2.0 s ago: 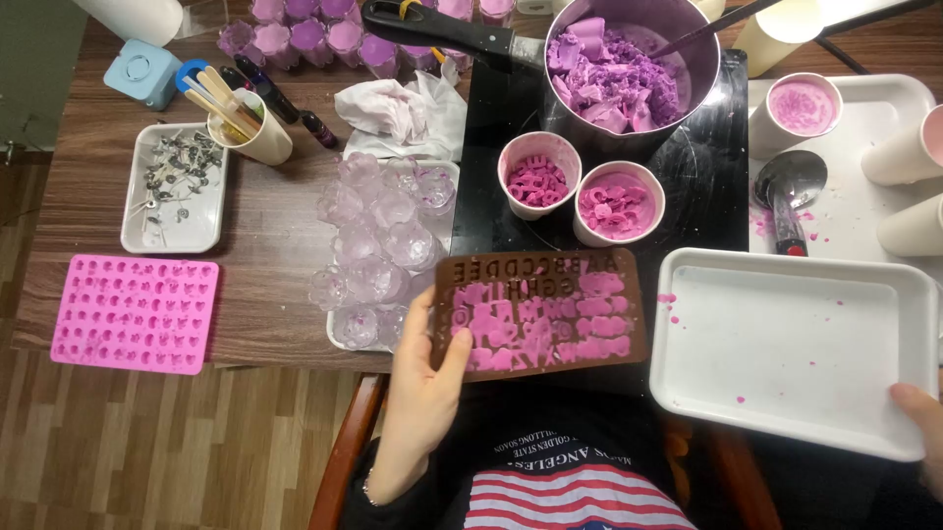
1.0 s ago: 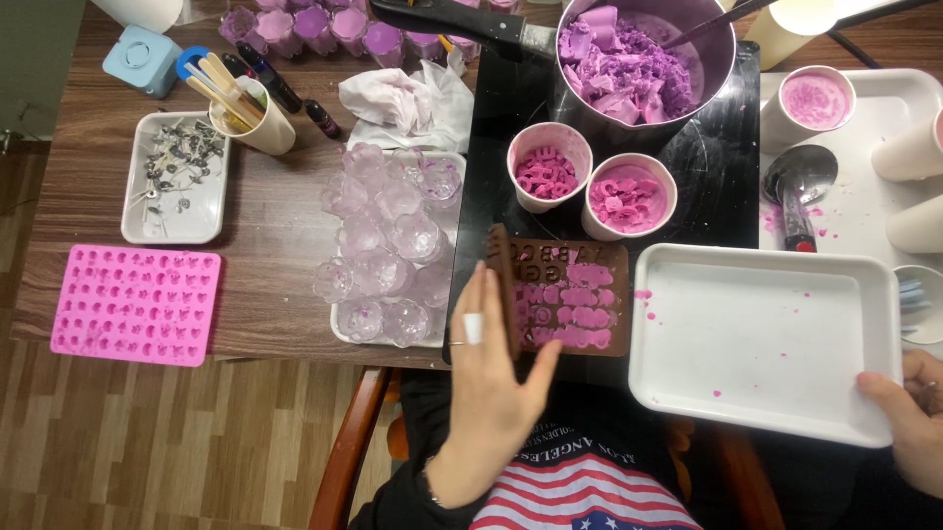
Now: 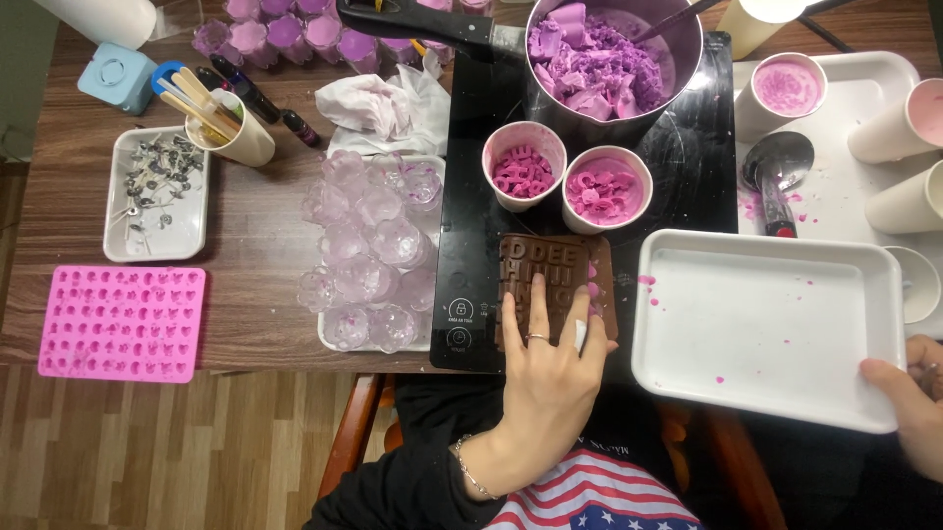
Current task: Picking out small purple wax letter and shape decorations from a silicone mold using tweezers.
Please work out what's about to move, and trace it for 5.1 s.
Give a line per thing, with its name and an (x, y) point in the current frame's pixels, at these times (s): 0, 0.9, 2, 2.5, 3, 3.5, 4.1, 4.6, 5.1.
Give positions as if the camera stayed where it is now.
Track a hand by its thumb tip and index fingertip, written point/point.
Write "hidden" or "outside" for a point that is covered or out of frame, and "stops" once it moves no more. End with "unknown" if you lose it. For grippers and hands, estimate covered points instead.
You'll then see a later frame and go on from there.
brown silicone alphabet mold: (554, 293) (523, 276) (564, 283) (557, 294) (616, 298) (590, 310) (585, 312) (563, 306) (550, 301)
white rectangular tray with pink wax spots: (768, 330) (625, 327) (568, 311) (549, 304) stops
black tweezers: hidden hidden (677, 321) (649, 315) hidden hidden hidden hidden hidden
left hand: (603, 346)/(590, 316) (526, 330)/(525, 322) (616, 342)/(606, 330) (606, 359)/(590, 326) (534, 352)/(529, 333) (505, 333)/(494, 305) (490, 334)/(478, 309) (511, 323)/(498, 299) (535, 319)/(516, 287)
right hand: (868, 368)/(875, 375) (717, 352)/(714, 353) (652, 313)/(676, 297) (623, 304)/(630, 273) (720, 310)/(723, 287) (686, 306)/(703, 267) (682, 293)/(678, 280) (654, 288)/(643, 274) (631, 294)/(624, 280)

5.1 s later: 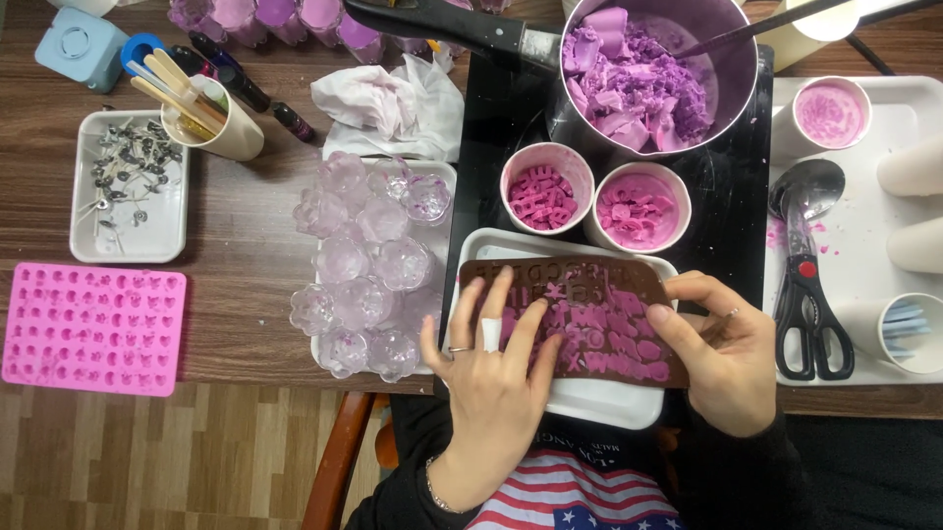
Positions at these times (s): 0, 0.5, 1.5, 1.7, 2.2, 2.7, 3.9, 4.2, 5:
brown silicone alphabet mold: (572, 318) (562, 308) (555, 305) (555, 306) (553, 304) (555, 304) (553, 302) (554, 302) (596, 305)
small pink-purple wax letter: hidden hidden hidden hidden hidden hidden (611, 311) (611, 313) (588, 309)
left hand: (555, 338)/(538, 304) (626, 336)/(609, 284) (610, 326)/(600, 284) (608, 326)/(603, 284) (610, 326)/(602, 283) (612, 329)/(610, 282) (619, 326)/(605, 297) (623, 328)/(606, 296) (591, 334)/(587, 292)
right hand: (659, 314)/(651, 298) (647, 316)/(645, 293) (634, 316)/(633, 288) (636, 316)/(637, 294) (643, 312)/(645, 298) (645, 312)/(650, 297) (645, 305)/(650, 291) (652, 302)/(656, 289) (709, 283)/(739, 259)

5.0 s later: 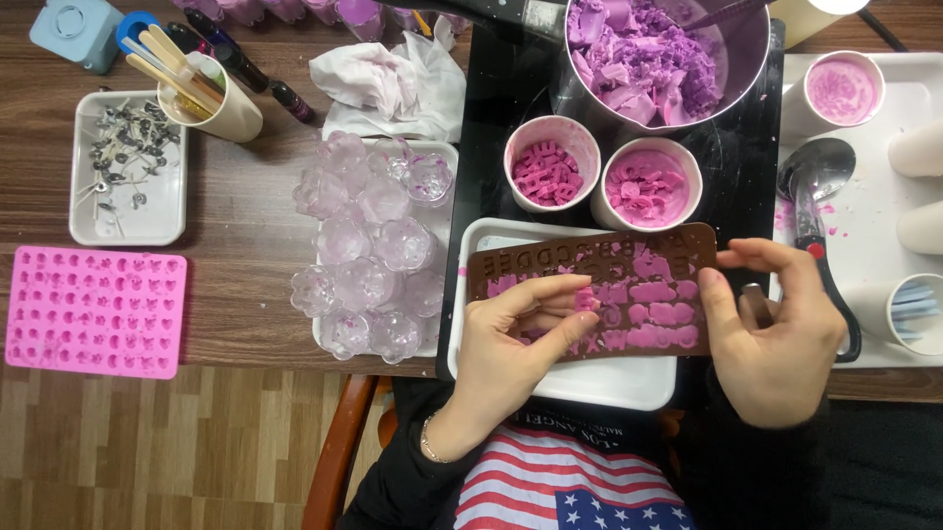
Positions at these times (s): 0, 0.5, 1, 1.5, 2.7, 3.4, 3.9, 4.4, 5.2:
black tweezers: hidden (716, 302) (666, 308) (653, 302) (663, 329) (666, 301) (674, 321) (680, 317) (667, 299)
small pink-purple wax letter: (586, 299) (575, 319) (568, 327) (574, 331) (575, 332) (579, 332) (577, 330) (575, 319) (582, 319)
left hand: (590, 324)/(586, 281) (577, 339)/(568, 293) (572, 351)/(565, 304) (575, 353)/(570, 309) (578, 355)/(573, 312) (581, 356)/(578, 312) (575, 352)/(577, 312) (566, 340)/(570, 298) (571, 334)/(568, 310)
right hand: (712, 271)/(743, 247) (727, 285)/(670, 309) (685, 290)/(644, 299) (640, 296)/(631, 294) (619, 332)/(623, 320) (652, 296)/(642, 285) (640, 315)/(648, 302) (650, 305)/(651, 300) (654, 285)/(647, 276)

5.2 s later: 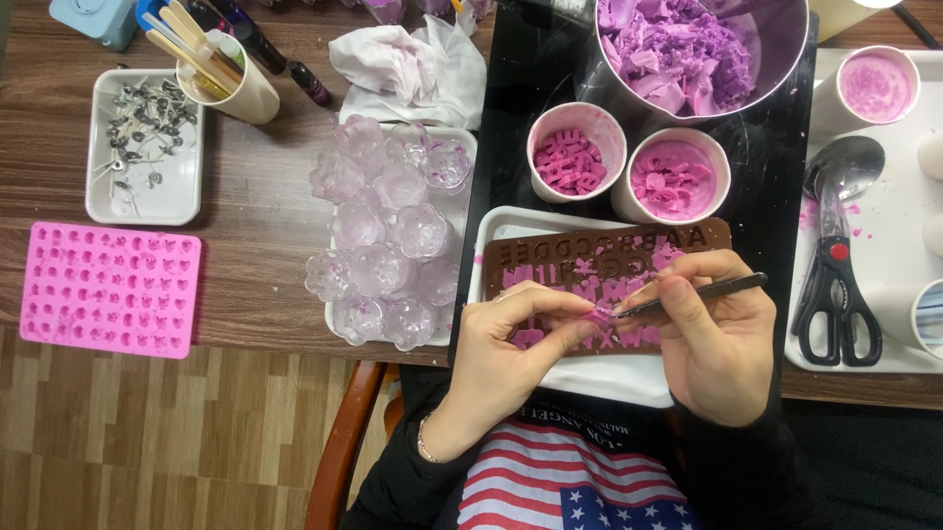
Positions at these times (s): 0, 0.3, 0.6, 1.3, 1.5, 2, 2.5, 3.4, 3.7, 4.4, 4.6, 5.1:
black tweezers: (690, 296) (689, 294) (703, 296) (689, 300) (690, 299) (693, 293) (684, 292) (681, 308) (661, 307) (688, 308) (690, 307) (694, 302)
small pink-purple wax letter: (601, 314) (593, 312) (595, 309) (600, 311) (601, 313) (601, 311) (605, 319) (594, 308) (596, 316) (590, 314) (587, 288) hidden
left hand: (590, 329)/(587, 304) (587, 326)/(584, 301) (580, 321)/(585, 298) (578, 315)/(547, 283) (580, 317)/(547, 288) (584, 321)/(561, 280) (588, 327)/(574, 284) (582, 324)/(580, 300) (591, 333)/(583, 314) (592, 336)/(583, 293) (590, 308)/(587, 260) (576, 179)/(576, 139)
right hand: (676, 282)/(669, 272) (681, 278)/(672, 267) (686, 280)/(682, 278) (674, 286)/(670, 283) (679, 284)/(671, 272) (689, 277)/(677, 266) (680, 277)/(664, 263) (636, 302)/(615, 290) (614, 311)/(605, 303) (667, 296)/(637, 295) stops

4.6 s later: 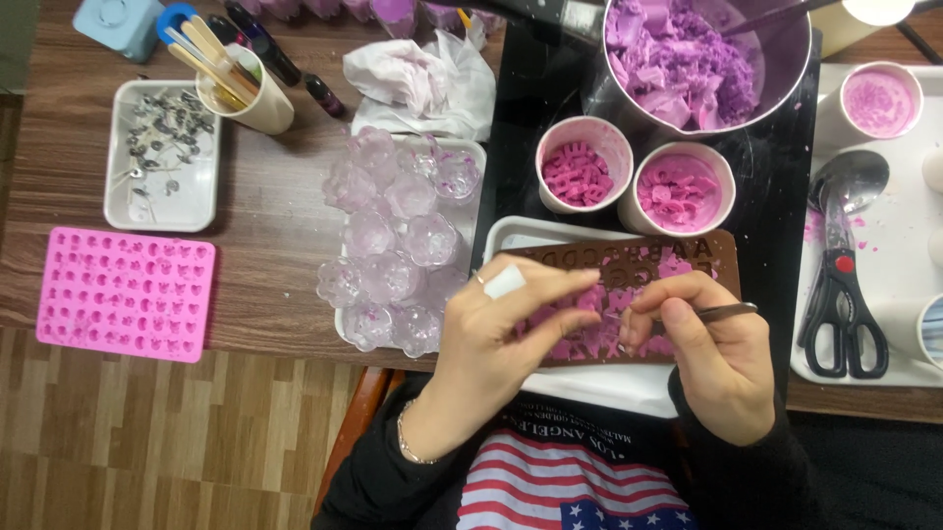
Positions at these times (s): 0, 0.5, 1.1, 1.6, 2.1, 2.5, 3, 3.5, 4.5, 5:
brown silicone alphabet mold: (616, 300) (616, 300) (616, 300) (605, 292) (617, 291) (627, 296) (637, 298) stops
black tweezers: (693, 318) (696, 314) (716, 308) (644, 327) (646, 310) (651, 314) (659, 328) hidden hidden hidden
left hand: (593, 319)/(589, 272) (580, 191)/(580, 153) (555, 298)/(543, 265) (550, 328)/(508, 271) (553, 325)/(504, 256) (535, 306)/(499, 243) (532, 309)/(515, 266) (535, 313)/(505, 269) (555, 314)/(508, 274) (548, 309)/(499, 274)
right hand: (669, 308)/(641, 306) (670, 304)/(640, 308) (742, 288)/(677, 297) (623, 310)/(601, 300) (634, 290)/(610, 289) (641, 294)/(613, 294) (637, 318)/(605, 303) (570, 328)/(566, 285) (567, 334)/(571, 293) (569, 325)/(573, 300)

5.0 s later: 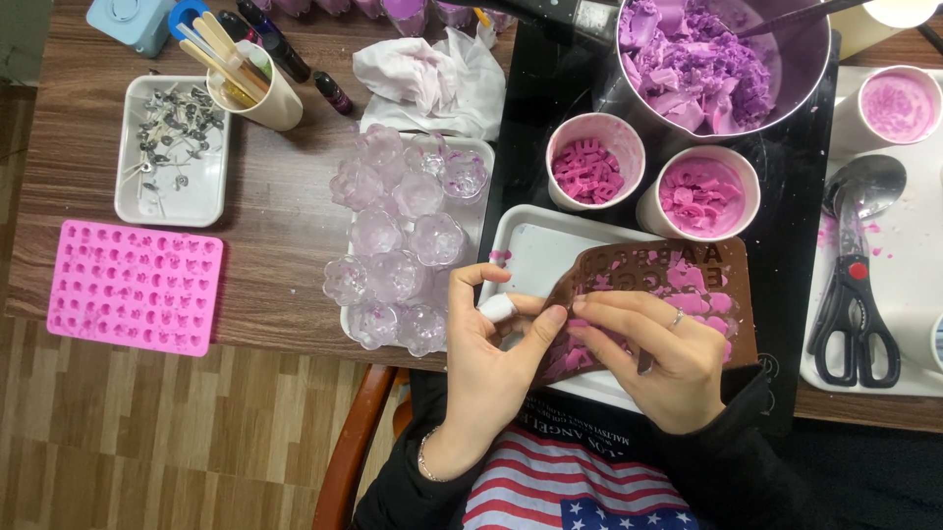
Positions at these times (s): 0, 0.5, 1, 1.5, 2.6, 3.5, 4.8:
brown silicone alphabet mold: (648, 308) (634, 306) (625, 301) stops
small pink-purple wax letter: (576, 321) (596, 308) (591, 307) (584, 310) (585, 311) (596, 312) (599, 315)
left hand: (557, 314)/(509, 277) (537, 298)/(520, 283) (585, 325)/(579, 296) (577, 322)/(577, 296) (578, 326)/(579, 299) (587, 327)/(583, 303) (584, 327)/(553, 291)
right hand: (578, 330)/(584, 305) (604, 320)/(604, 298) (601, 327)/(608, 305) (686, 329)/(653, 309) (676, 314)/(669, 305) (680, 309)/(674, 286) (695, 294)/(684, 274)

